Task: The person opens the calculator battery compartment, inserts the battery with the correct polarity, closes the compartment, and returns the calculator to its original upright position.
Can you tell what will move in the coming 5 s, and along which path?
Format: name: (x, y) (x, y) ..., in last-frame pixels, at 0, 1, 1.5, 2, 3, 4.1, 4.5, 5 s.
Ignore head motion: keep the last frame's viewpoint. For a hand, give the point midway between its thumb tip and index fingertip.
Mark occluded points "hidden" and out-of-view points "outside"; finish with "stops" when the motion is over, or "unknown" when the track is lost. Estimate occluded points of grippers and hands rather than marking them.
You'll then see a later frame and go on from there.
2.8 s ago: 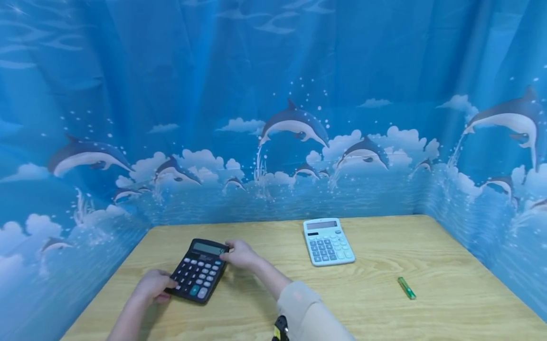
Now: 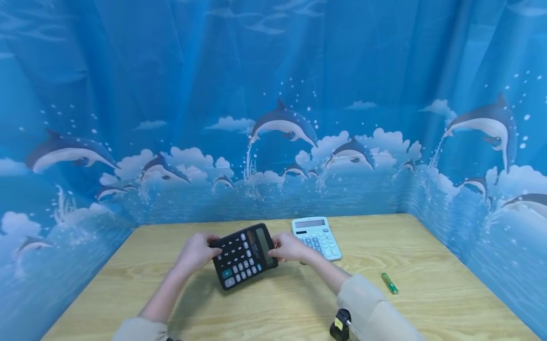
black calculator: (244, 256) (258, 255) (265, 253) (268, 255) (268, 257) (268, 269) stops
left hand: (218, 246) (236, 249) (241, 256) (242, 260) (246, 267) (246, 283) (246, 283) (243, 286)
right hand: (270, 255) (282, 255) (291, 259) (296, 262) (293, 267) (290, 279) (290, 278) (286, 283)

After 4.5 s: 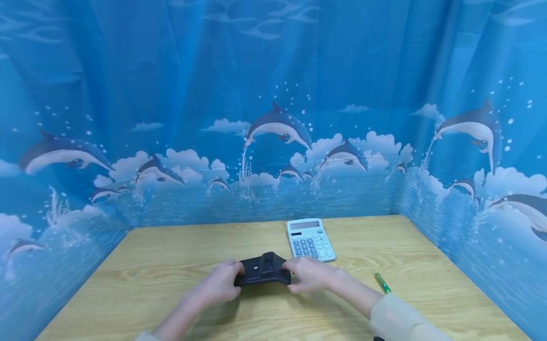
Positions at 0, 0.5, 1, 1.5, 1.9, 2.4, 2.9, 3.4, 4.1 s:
left hand: (241, 284) (238, 287) (236, 288) (237, 288) (239, 290) (242, 291) (249, 293) stops
right hand: (285, 279) (281, 283) (279, 285) (279, 286) (281, 286) (281, 288) (281, 281) (273, 268) (265, 267)

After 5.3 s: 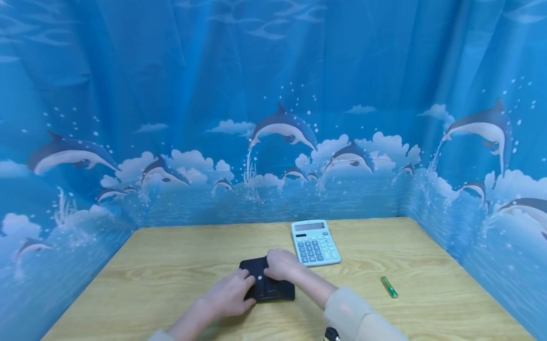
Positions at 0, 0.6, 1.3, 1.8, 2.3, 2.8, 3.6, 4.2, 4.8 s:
black battery cover: hidden hidden hidden hidden (271, 275) (274, 270) (285, 261) (302, 266) (327, 275)
right hand: (267, 269) (266, 271) (265, 270) (265, 270) (267, 268) (273, 265) (284, 260) (305, 262) (329, 273)

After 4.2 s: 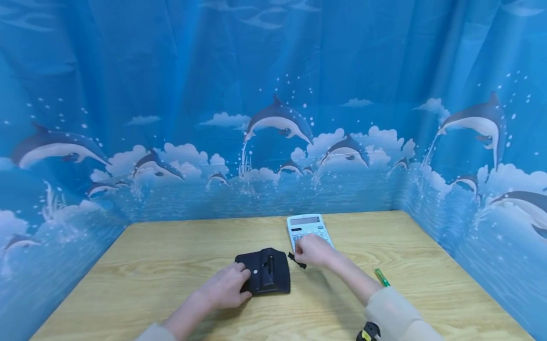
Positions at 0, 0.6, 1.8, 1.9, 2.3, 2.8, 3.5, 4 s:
black battery cover: (297, 260) (322, 269) (335, 277) (335, 277) (335, 274) (337, 275) stops
right hand: (301, 256) (324, 267) (337, 281) (337, 281) (338, 280) (339, 279) (358, 265) (370, 267)

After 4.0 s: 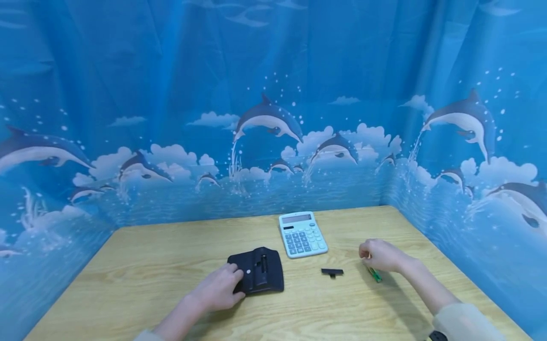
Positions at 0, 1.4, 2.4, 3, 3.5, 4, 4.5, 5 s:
green battery: (374, 274) (378, 272) (367, 259) (356, 250) (344, 247) (333, 244) (325, 244) (312, 249)
right hand: (361, 262) (373, 268) (359, 255) (350, 246) (339, 244) (330, 241) (322, 242) (310, 248)

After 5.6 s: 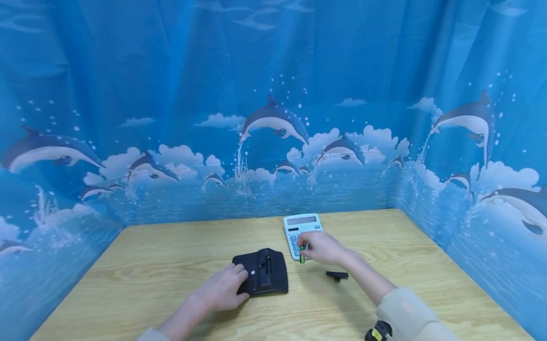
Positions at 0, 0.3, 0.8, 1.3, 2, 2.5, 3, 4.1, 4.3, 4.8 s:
green battery: (303, 254) (294, 253) (282, 253) (274, 257) (270, 263) stops
right hand: (299, 251) (290, 251) (279, 251) (272, 256) (267, 259) stops

